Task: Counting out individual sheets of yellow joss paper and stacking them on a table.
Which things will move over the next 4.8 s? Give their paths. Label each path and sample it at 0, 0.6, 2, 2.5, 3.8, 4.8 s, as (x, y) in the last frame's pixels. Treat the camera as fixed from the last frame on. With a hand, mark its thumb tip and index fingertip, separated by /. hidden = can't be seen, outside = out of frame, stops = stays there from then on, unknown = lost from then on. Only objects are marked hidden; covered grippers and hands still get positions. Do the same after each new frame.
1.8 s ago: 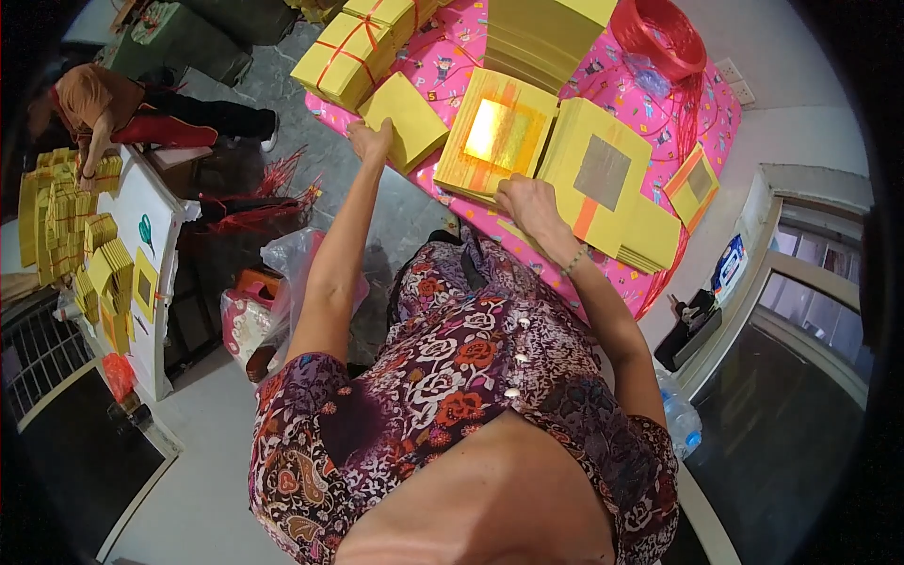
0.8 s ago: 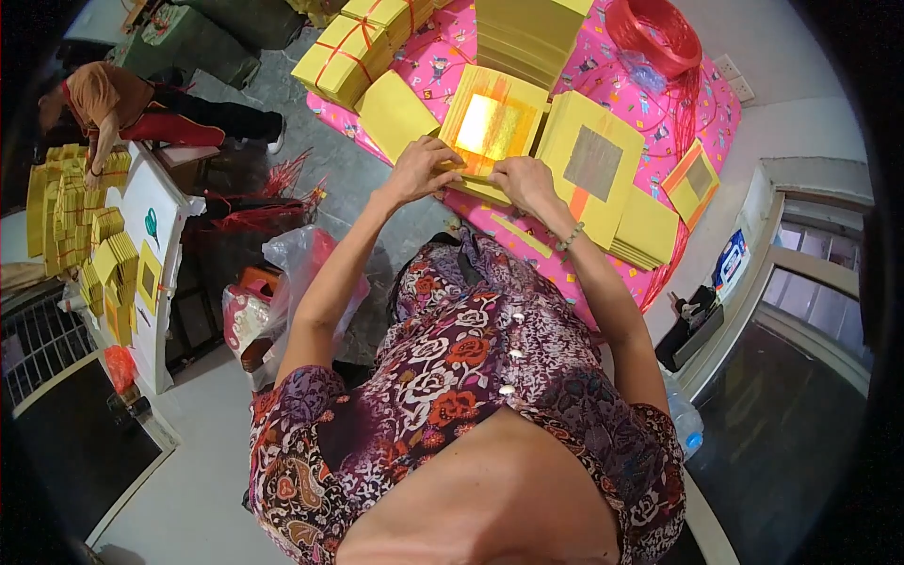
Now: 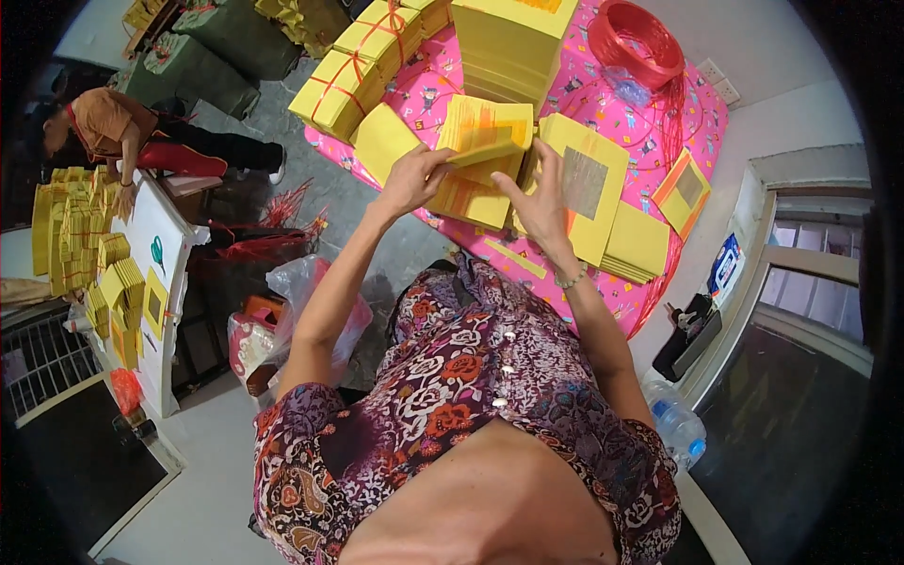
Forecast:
bunch of yellow gold-foil joss paper sheets: (487, 138) (539, 156) (579, 183) (578, 179) (571, 188) (543, 180)
left hand: (446, 170)/(452, 157) (510, 186)/(512, 163) (557, 158)/(557, 150) (570, 177)/(564, 149) (549, 184)/(548, 161) (529, 163)/(532, 150)
right hand: (497, 177)/(528, 146) (535, 187)/(536, 161) (588, 191)/(593, 173) (582, 190)/(591, 172) (596, 187)/(596, 167) (582, 165)/(566, 176)

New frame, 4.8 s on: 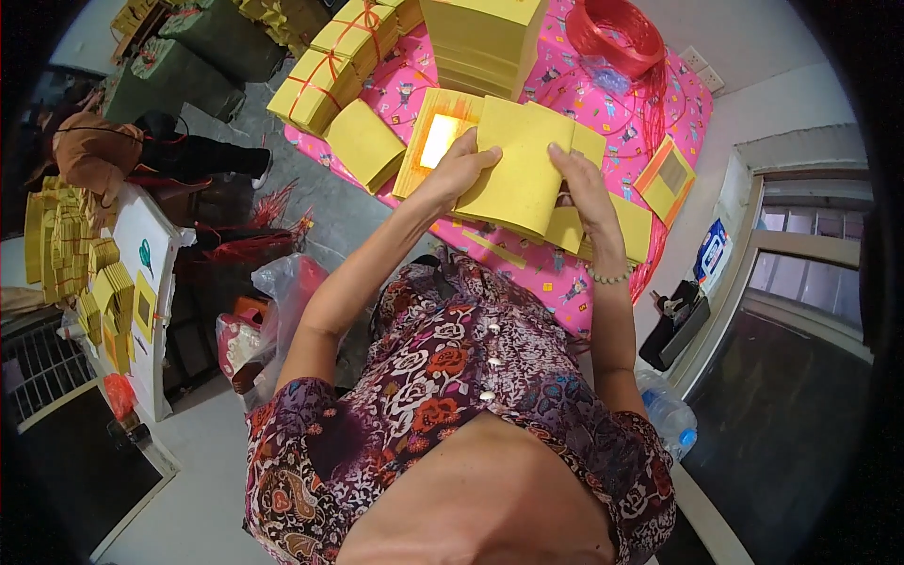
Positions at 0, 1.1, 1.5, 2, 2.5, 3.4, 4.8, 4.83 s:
bunch of yellow gold-foil joss paper sheets: (517, 165) (451, 171) (414, 176) (390, 178) (403, 207) (364, 194) (364, 125) (366, 124)
left hand: (502, 149)/(506, 136) (434, 168)/(428, 142) (405, 172)/(401, 153) (391, 181)/(382, 164) (402, 201)/(393, 186) (375, 193)/(362, 173) (371, 150)/(368, 150) (371, 150)/(369, 150)
right hand: (555, 150)/(541, 161) (481, 190)/(475, 193) (465, 203)/(458, 205) (458, 190)/(451, 185) (463, 160)/(463, 173) (436, 175)/(439, 187) (413, 148)/(425, 143) (413, 149)/(425, 143)

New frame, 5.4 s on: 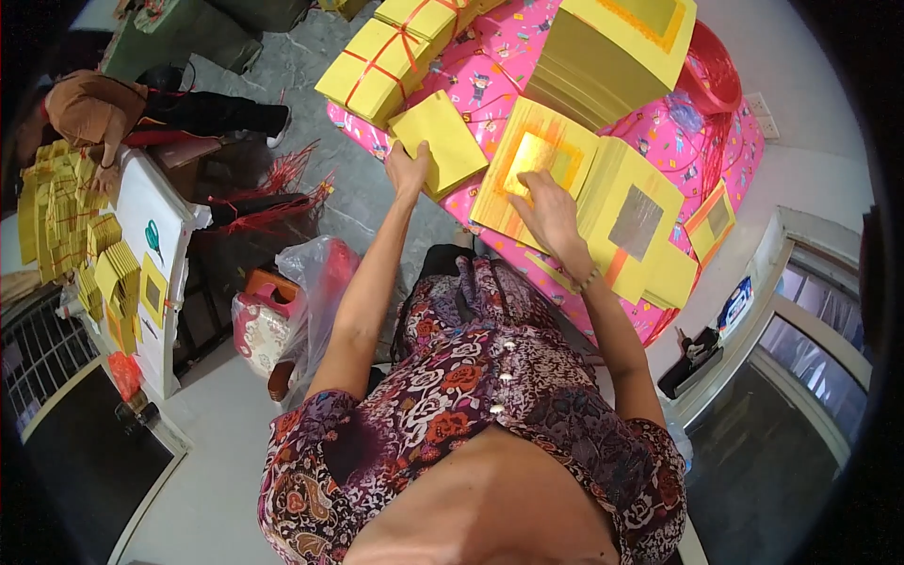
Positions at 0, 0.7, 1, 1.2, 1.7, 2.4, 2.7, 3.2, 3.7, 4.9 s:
bunch of yellow gold-foil joss paper sheets: (537, 168) (537, 168) (552, 183) (558, 189) (564, 190) (571, 219) (575, 241) (587, 265) (580, 266) (559, 236)
left hand: (425, 144)/(410, 145) (416, 140)/(388, 137) (449, 168)/(435, 154) (498, 217)/(499, 191) (508, 190)/(516, 176) (532, 216)/(530, 200) (539, 217)/(513, 173) (542, 233)/(535, 198) (531, 234)/(524, 197) (519, 205)/(510, 155)
right hand: (514, 198)/(524, 178) (534, 233)/(542, 234) (537, 225)/(544, 226) (538, 223)/(544, 223) (565, 214)/(590, 190) (550, 216)/(552, 180) (555, 228)/(556, 194) (563, 238)/(565, 205) (558, 243)/(565, 209) (554, 217)/(554, 187)

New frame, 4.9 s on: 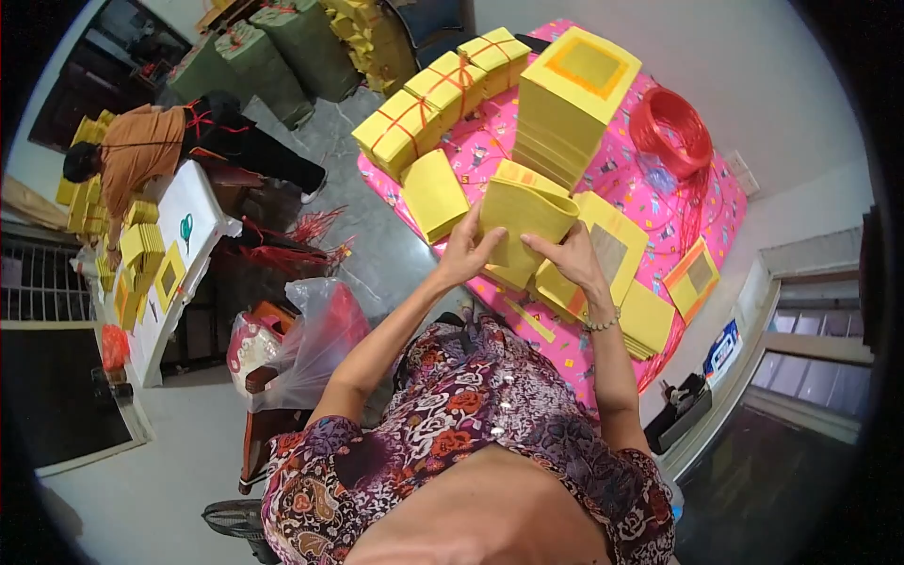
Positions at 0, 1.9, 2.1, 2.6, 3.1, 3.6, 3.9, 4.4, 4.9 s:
bunch of yellow gold-foil joss paper sheets: (524, 229) (464, 277) (452, 262) (424, 215) (435, 194) stops
left hand: (502, 232)/(497, 192) (449, 275)/(442, 251) (438, 262)/(430, 240) (417, 224)/(415, 213) (433, 203)/(431, 197) (432, 203)/(430, 198) (436, 207)/(416, 196) (433, 207)/(407, 186) (426, 209)/(407, 191)
right hand: (529, 237)/(531, 219) (491, 285)/(484, 289) (478, 276)/(474, 282) (456, 235)/(459, 243) (465, 202)/(476, 199) (459, 199)/(473, 190) (458, 199)/(470, 188) (497, 241)/(507, 229) (499, 280)/(507, 267)

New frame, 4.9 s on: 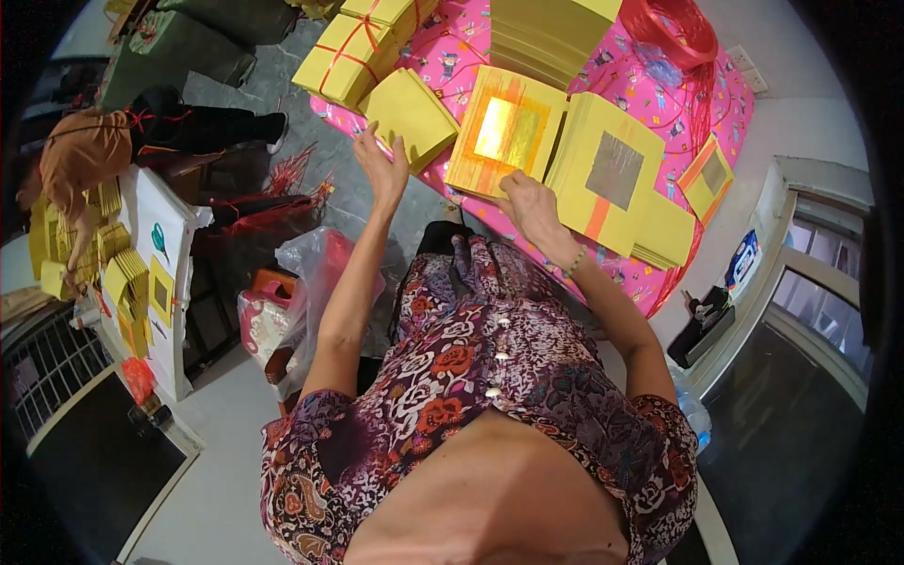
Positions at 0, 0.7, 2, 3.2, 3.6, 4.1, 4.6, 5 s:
bunch of yellow gold-foil joss paper sheets: (507, 134) (503, 128) (517, 129) (538, 137) (540, 132) (548, 139) (533, 150) (516, 164)
left hand: (401, 139)/(374, 125) (451, 173)/(445, 159) (496, 151)/(500, 146) (523, 134)/(522, 111) (522, 122)/(521, 100) (528, 142)/(519, 103) (509, 144)/(499, 105) (496, 154)/(492, 123)
right hand: (501, 204)/(507, 189) (495, 178)/(504, 178) (526, 147)/(552, 100) (553, 133)/(543, 122) (554, 127)/(545, 114) (551, 149)/(557, 116) (566, 121)/(552, 111) (564, 116)/(556, 127)

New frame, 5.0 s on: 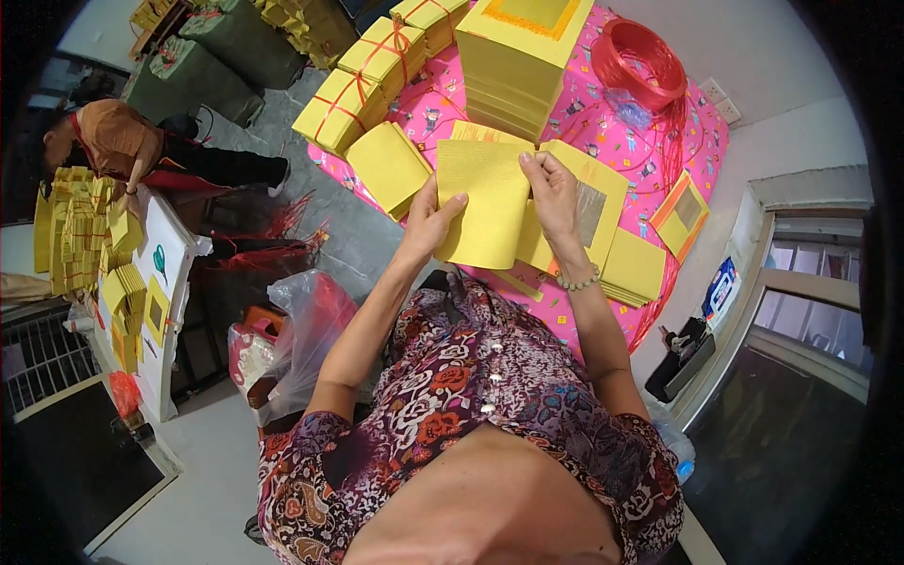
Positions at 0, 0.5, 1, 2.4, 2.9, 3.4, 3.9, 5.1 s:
bunch of yellow gold-foil joss paper sheets: (482, 202) (460, 200) (446, 196) (390, 196) (394, 175) (393, 171) stops
left hand: (465, 194)/(463, 168) (444, 193)/(444, 171) (430, 189)/(425, 168) (382, 204)/(380, 192) (390, 185)/(387, 183) (394, 185)/(366, 181) (384, 180)/(353, 171) (439, 228)/(440, 215)
right hand: (524, 157)/(518, 168) (492, 189)/(491, 201) (473, 201)/(473, 212) (418, 177)/(420, 178) (416, 168)/(426, 156) (421, 167)/(428, 150) (478, 246)/(488, 226) (482, 228)/(492, 229)

